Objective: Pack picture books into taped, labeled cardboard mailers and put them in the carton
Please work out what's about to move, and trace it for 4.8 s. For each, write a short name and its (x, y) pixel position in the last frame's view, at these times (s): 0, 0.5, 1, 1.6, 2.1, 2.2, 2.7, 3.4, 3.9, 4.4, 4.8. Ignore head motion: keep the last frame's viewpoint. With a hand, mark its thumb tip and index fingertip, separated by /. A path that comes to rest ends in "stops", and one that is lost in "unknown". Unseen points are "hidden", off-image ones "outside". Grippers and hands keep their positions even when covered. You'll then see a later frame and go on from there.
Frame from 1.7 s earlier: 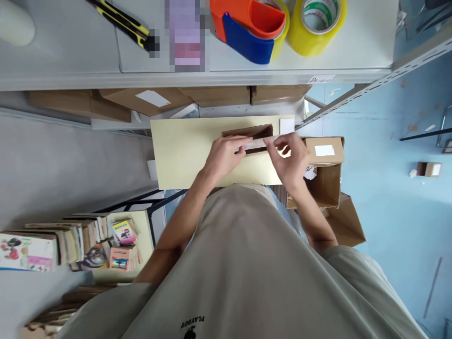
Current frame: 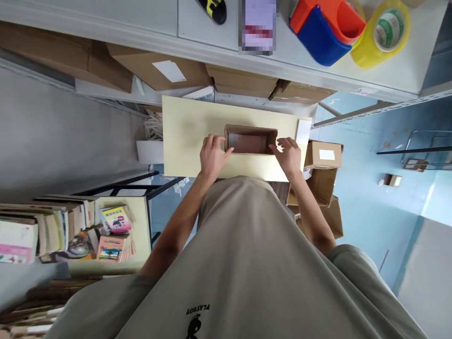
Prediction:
brown cardboard mailer box with white label: (251, 140) (240, 140) (237, 138) (238, 139) (240, 140) (239, 140) (237, 144) (242, 142) (242, 142) (241, 138) (241, 138)
orange and blue tape dispenser: (327, 28) (327, 28) (327, 28) (327, 28) (327, 28) (327, 28) (327, 28) (327, 28) (327, 28) (327, 28) (317, 32)
left hand: (230, 148)/(228, 141) (230, 152)/(227, 141) (233, 155)/(221, 125) (232, 150)/(219, 119) (232, 150)/(219, 119) (232, 151)/(218, 119) (220, 145)/(223, 138) (223, 141)/(228, 138) (223, 141)/(227, 138) (232, 128)/(236, 125) (296, 65)/(303, 69)
right hand: (272, 145)/(272, 141) (254, 155)/(257, 145) (250, 150)/(256, 145) (249, 157)/(254, 133) (247, 157)/(249, 139) (251, 156)/(253, 140) (257, 149)/(255, 144) (265, 143)/(261, 139) (263, 143)/(259, 139) (267, 137)/(267, 125) (301, 52)/(321, 24)

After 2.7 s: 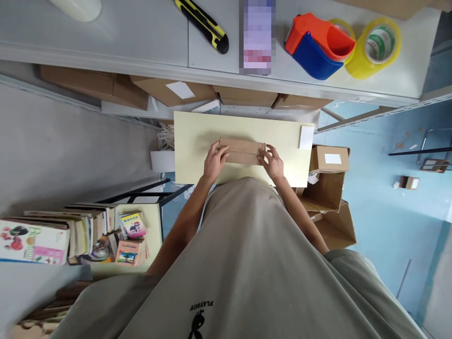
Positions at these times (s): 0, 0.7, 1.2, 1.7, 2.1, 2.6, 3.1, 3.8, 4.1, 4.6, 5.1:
orange and blue tape dispenser: (320, 46) (320, 46) (320, 46) (320, 46) (312, 50) (272, 129) (241, 155) (222, 170) (221, 166) (225, 151) (227, 149)
left hand: (226, 153)/(229, 147) (229, 150)/(234, 147) (229, 149)/(233, 147) (237, 138)/(240, 135) (291, 84)/(298, 86) (264, 148)/(260, 143) (236, 165)/(236, 154) (212, 155)/(212, 160) (215, 154)/(214, 159) (222, 142)/(220, 150) (229, 144)/(224, 151)
right hand: (261, 156)/(259, 151) (268, 150)/(265, 146) (266, 150)/(263, 146) (270, 145)/(270, 134) (298, 67)/(315, 41) (263, 140)/(266, 137) (234, 167)/(246, 160) (220, 183)/(237, 175) (207, 174)/(236, 175) (216, 157)/(239, 159) (217, 156)/(239, 152)

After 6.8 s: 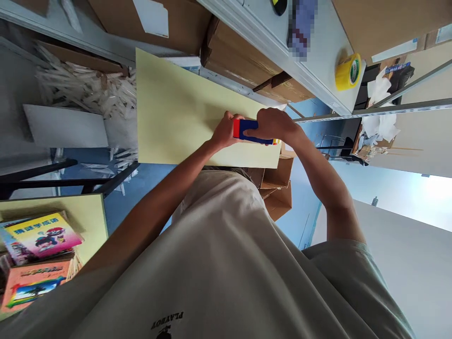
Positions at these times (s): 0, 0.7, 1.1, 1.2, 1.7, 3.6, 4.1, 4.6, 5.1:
brown cardboard mailer box with white label: (247, 130) (247, 130) (246, 129) (247, 130) (248, 131) (247, 129) (240, 122) (229, 121) (229, 121)
orange and blue tape dispenser: (254, 130) (265, 126) (261, 129) (261, 130) (264, 132) (272, 132) (275, 132) (263, 148) (252, 165)
left hand: (251, 138)/(245, 122) (236, 131)/(235, 122) (232, 131)/(233, 120) (238, 132)/(237, 119) (253, 142)/(237, 122) (251, 130)/(232, 111) (224, 122)/(218, 124) (205, 140)/(198, 131) (243, 165)/(245, 157)
right hand: (240, 135)/(255, 126) (253, 128)/(268, 125) (255, 134)/(263, 127) (254, 135)/(261, 127) (258, 137)/(261, 131) (271, 134)/(267, 138) (276, 130)/(265, 138) unknown

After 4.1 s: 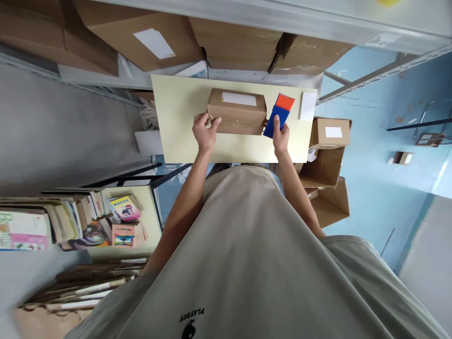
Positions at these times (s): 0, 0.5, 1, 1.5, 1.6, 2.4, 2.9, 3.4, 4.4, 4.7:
brown cardboard mailer box with white label: (237, 112) (223, 114) (223, 114) (223, 114) (223, 114) (223, 114) (223, 114) (223, 114) (218, 107) (217, 104)
orange and blue tape dispenser: (279, 115) (269, 139) (260, 160) (278, 165) (280, 166) (277, 143) (265, 136) (263, 135) (254, 136) (256, 138)
left hand: (220, 117)/(215, 120) (204, 138)/(198, 131) (238, 161)/(241, 152) (266, 168)/(263, 168) (268, 169)/(265, 169) (244, 139)/(239, 142) (235, 133)/(232, 132) (232, 130)/(231, 128) unknown

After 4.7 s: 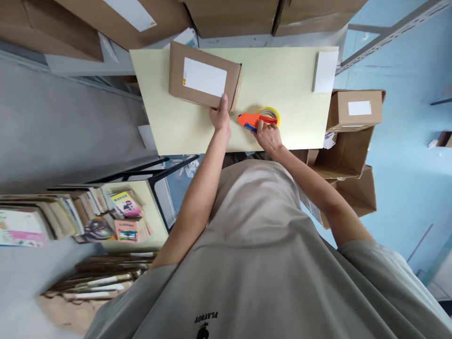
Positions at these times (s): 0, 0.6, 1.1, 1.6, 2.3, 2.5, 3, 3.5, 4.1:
brown cardboard mailer box with white label: (205, 77) (218, 85) (235, 92) (235, 90) (232, 83) (227, 92) (225, 96) (229, 102) (224, 109)
orange and blue tape dispenser: (258, 121) (255, 133) (273, 138) (307, 123) (266, 105) (243, 120) (257, 134) (280, 114) (258, 133)
left hand: (222, 89)/(223, 96) (231, 103)/(225, 108) (245, 106)/(240, 113) (242, 107)/(238, 114) (232, 99)/(217, 72) (240, 87)/(221, 69) (249, 100)/(232, 63) (251, 115)/(244, 80) (249, 132)/(252, 123)
right hand: (253, 130)/(259, 123) (253, 144)/(256, 136) (271, 149)/(273, 141) (303, 133)/(305, 129) (270, 111)/(264, 106) (248, 128)/(239, 125) (262, 142)/(256, 140) (282, 123)/(277, 121) (260, 139)/(254, 136)

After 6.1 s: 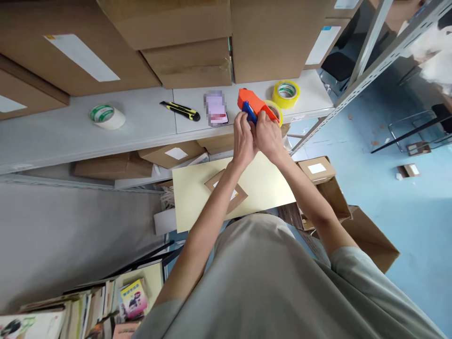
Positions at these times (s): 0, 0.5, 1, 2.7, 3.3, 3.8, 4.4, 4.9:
brown cardboard mailer box with white label: (227, 190) (227, 190) (226, 187) (255, 179) (255, 179) (254, 179) (256, 179) (257, 175)
orange and blue tape dispenser: (257, 107) (248, 99) hidden hidden hidden hidden hidden (243, 102)
left hand: (260, 131)/(250, 112) (261, 130)/(252, 107) (242, 199)/(229, 189) (243, 181)/(240, 185) (244, 181)/(240, 185) (244, 182)/(240, 188) (252, 182)/(246, 181) (253, 187)/(244, 181)
right hand: (251, 119)/(256, 116) (248, 98)/(250, 103) unknown

